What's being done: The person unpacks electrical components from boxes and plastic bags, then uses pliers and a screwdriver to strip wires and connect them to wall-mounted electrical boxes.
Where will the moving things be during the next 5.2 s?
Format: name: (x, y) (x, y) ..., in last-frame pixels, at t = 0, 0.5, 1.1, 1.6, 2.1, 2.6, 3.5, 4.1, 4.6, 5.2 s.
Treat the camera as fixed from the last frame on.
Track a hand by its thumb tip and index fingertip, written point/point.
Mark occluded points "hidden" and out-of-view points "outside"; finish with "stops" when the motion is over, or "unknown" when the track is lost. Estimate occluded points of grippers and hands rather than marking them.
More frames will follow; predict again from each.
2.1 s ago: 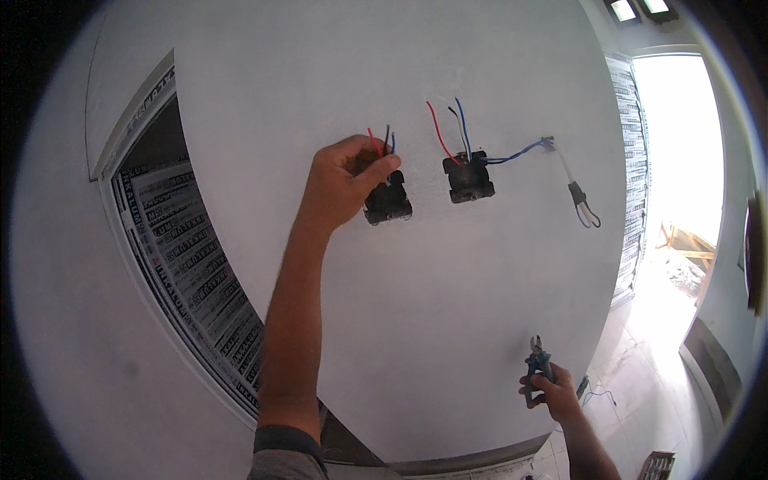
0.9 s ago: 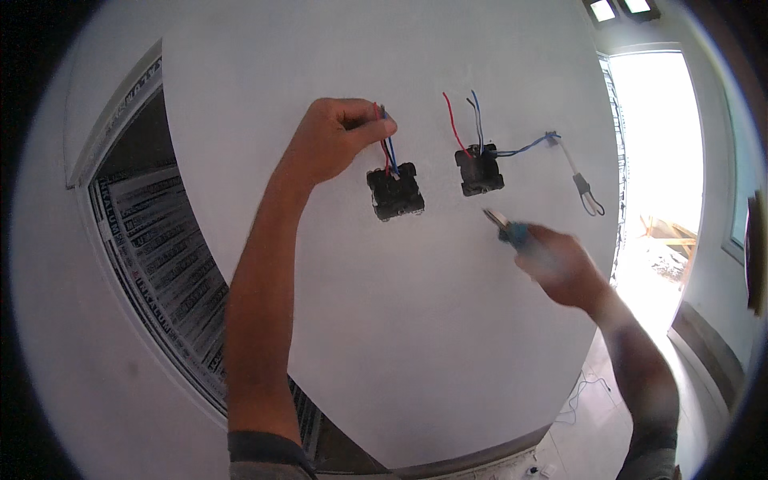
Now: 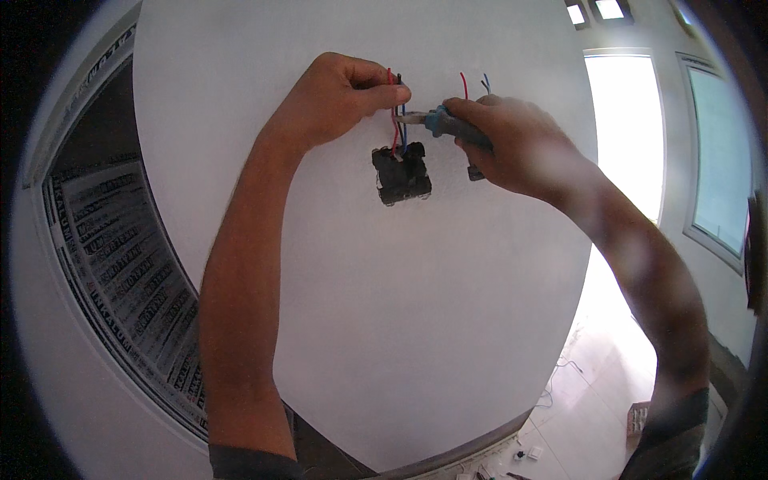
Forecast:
teal-handled pliers: (442, 121) (440, 118) (442, 118) (448, 110) (446, 113) (452, 113) (461, 108) (454, 116) (443, 114) (447, 111)
left hand: (409, 98)/(393, 97) (408, 96)/(396, 97) (412, 90)/(400, 90) (415, 91)/(400, 89) (416, 96)/(404, 94) (407, 92)/(399, 97) (412, 92)/(401, 94) (412, 83)/(398, 78) stops
right hand: (471, 138)/(458, 115) (479, 135)/(466, 107) (462, 147)/(481, 131) (475, 140)/(486, 115) (480, 126)/(483, 114) (494, 126)/(491, 119) (484, 118)/(486, 95) (498, 130)/(479, 116) (483, 123)/(474, 117) (492, 126)/(475, 101)

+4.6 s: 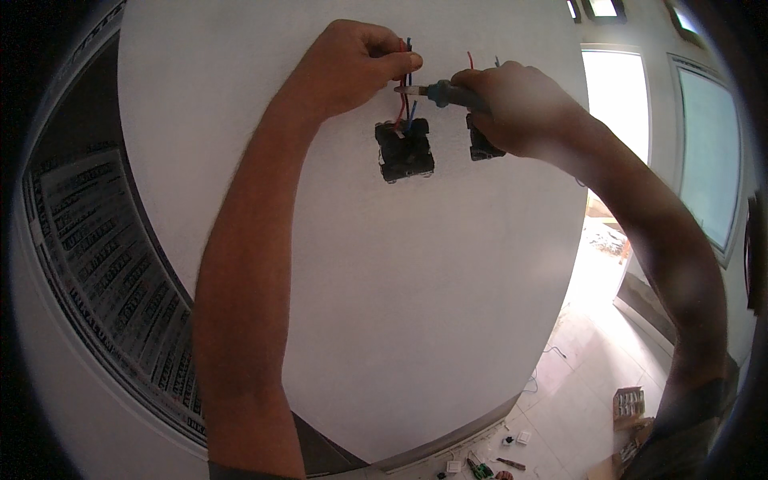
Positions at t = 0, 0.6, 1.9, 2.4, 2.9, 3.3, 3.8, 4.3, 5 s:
teal-handled pliers: (444, 94) (447, 92) (553, 81) (591, 162) (602, 157) (586, 142) (523, 95) (506, 96) (502, 96)
bunch of red, black and blue wires: (406, 80) (406, 80) (409, 91) (422, 103) (433, 116) stops
bunch of red, white and blue wires: (484, 61) (484, 61) (484, 61) (484, 61) (505, 82) (503, 83) (494, 84) stops
left hand: (417, 61)/(400, 58) (417, 63)/(400, 61) (410, 94)/(389, 100) (450, 111)/(420, 104) (487, 95)/(473, 97) (489, 81)/(470, 89) (486, 78)/(463, 80) stops
right hand: (485, 104)/(474, 99) (492, 108)/(475, 84) (569, 107)/(569, 93) (603, 175)/(608, 179) (613, 174)/(615, 173) (600, 160)/(595, 154) (556, 104)/(540, 92) (534, 106)/(521, 96) (525, 101)/(520, 96)

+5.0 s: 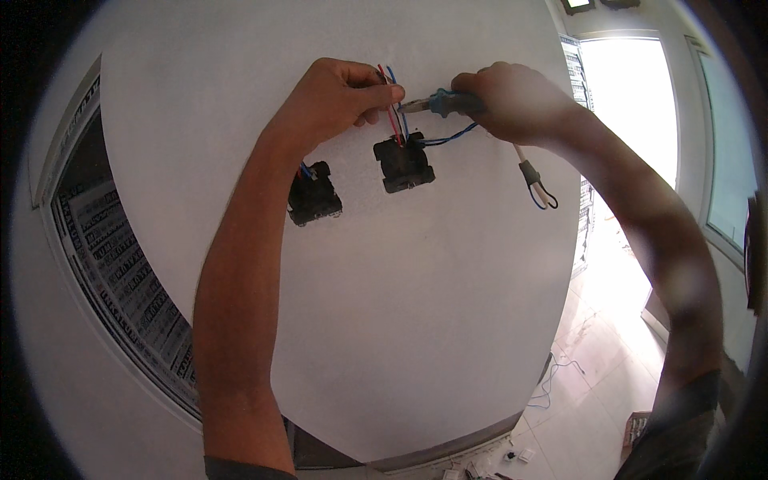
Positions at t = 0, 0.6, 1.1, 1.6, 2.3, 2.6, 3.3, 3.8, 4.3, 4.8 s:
bunch of red, white and blue wires: (395, 104) (396, 100) (398, 99) (394, 100) (396, 98) (396, 98) (396, 99) (398, 99) (401, 97) (395, 73)
left hand: (401, 96)/(387, 100) (406, 90)/(390, 94) (405, 91)/(390, 93) (404, 89)/(390, 93) (402, 87)/(388, 89) (400, 86)/(387, 90) (398, 84)/(387, 91) (404, 88)/(388, 89) (405, 86)/(389, 86) (398, 75)/(391, 83)
right hand: (473, 105)/(470, 98) (484, 108)/(474, 101) (472, 100)/(473, 89) (458, 114)/(473, 106) (479, 96)/(459, 85) (471, 99)/(456, 88) (467, 98)/(455, 82) (474, 107)/(467, 87) (485, 103)/(465, 86) (501, 109)/(492, 104)

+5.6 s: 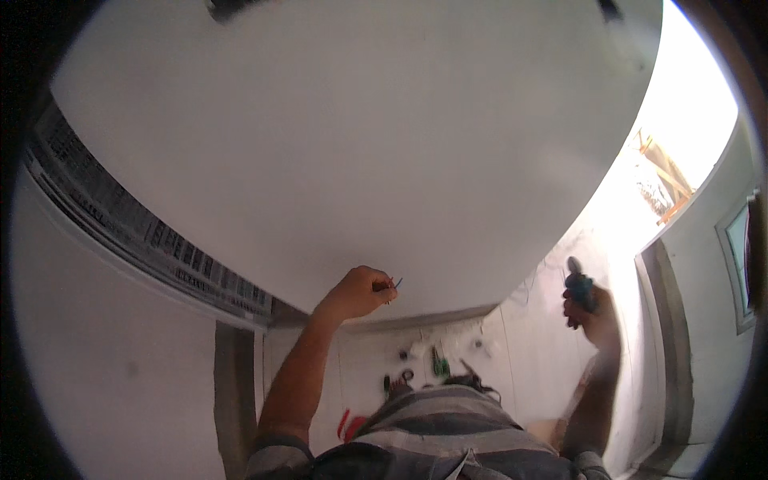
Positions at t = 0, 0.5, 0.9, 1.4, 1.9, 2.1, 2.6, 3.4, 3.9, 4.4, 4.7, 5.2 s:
teal-handled pliers: (580, 288) (532, 388) hidden hidden hidden hidden hidden hidden (508, 344) (501, 324) (499, 310) (491, 317)
bunch of red, white and blue wires: (394, 288) (389, 137) outside outside outside outside outside outside outside outside outside outside
left hand: (396, 295)/(388, 296) (416, 320)/(403, 316) (377, 9)/outside outside outside outside outside outside outside outside outside outside
right hand: (568, 303)/(568, 298) (524, 400)/(529, 397) (511, 387)/(515, 386) (500, 396)/(501, 394) (498, 398)/(500, 393) (499, 396)/(501, 391) (498, 393)/(501, 389) (499, 383)/(503, 381) (496, 351)/(493, 358) (490, 336)/(488, 339) (489, 325)/(488, 328) (480, 329)/(479, 332)

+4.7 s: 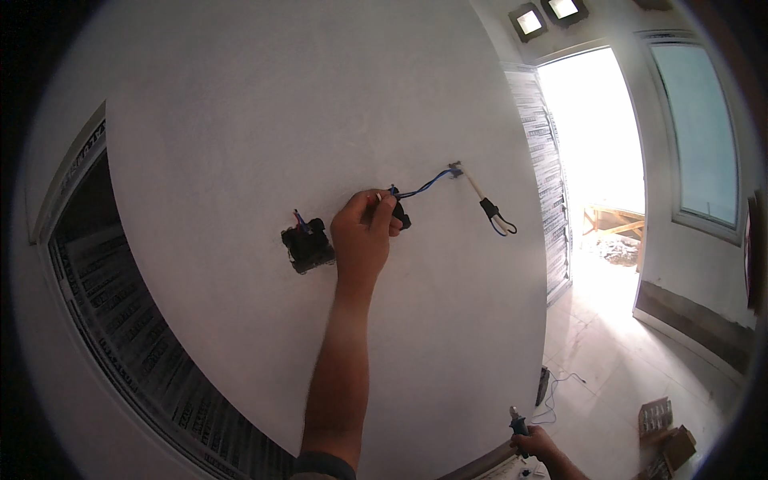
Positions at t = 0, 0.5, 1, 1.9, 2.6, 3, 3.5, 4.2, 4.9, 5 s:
teal-handled pliers: (518, 426) (515, 434) (510, 439) (511, 449) (520, 458) (517, 457) (519, 461) (517, 465) (503, 374) (497, 340)
bunch of red, white and blue wires: (385, 196) (383, 197) (377, 202) (376, 207) (368, 199) (378, 197) (381, 200) (382, 197) (388, 193) (391, 190)
left hand: (392, 198)/(389, 198) (381, 201)/(380, 201) (371, 206)/(375, 208) (373, 230)/(363, 218) (348, 182)/(345, 178) (386, 211)/(379, 206) (383, 231)/(388, 220) (384, 221)/(394, 207) (394, 201)/(388, 198) (396, 199)/(390, 196)
right hand: (515, 440)/(516, 443) (509, 446)/(510, 450) (505, 452)/(508, 456) (506, 454)/(504, 460) (516, 464)/(512, 471) (512, 462)/(510, 471) (513, 469)/(513, 475) (510, 471)/(509, 479) (499, 387)/(496, 380) (492, 356)/(489, 345)

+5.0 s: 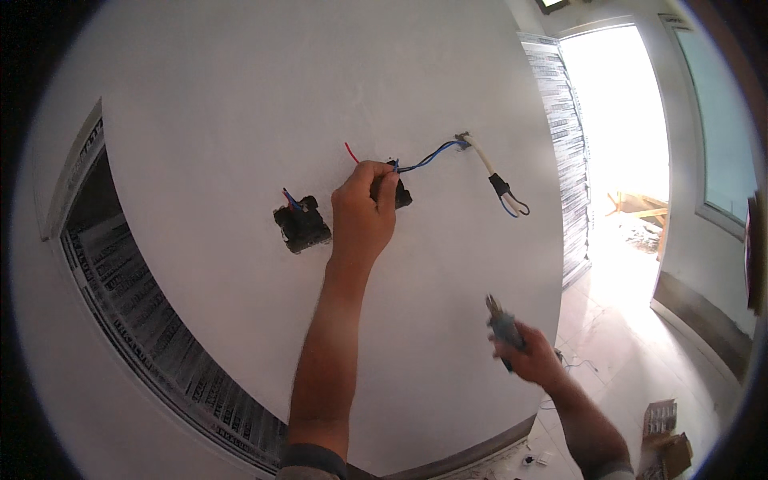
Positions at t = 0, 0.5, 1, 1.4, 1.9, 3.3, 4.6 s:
teal-handled pliers: (504, 328) (449, 195) (441, 188) (438, 186) stops
left hand: (394, 175)/(388, 172) (401, 174)/(396, 174) (401, 174)/(399, 170) (403, 176)/(399, 171) (399, 175)/(396, 169) (399, 178)/(395, 173) (424, 189)/(394, 180)
right hand: (497, 345)/(496, 333) (453, 217)/(454, 196) (452, 208)/(453, 188) (446, 203)/(453, 189) (450, 203)/(446, 181) (443, 197)/(448, 184) (448, 191)/(459, 191)

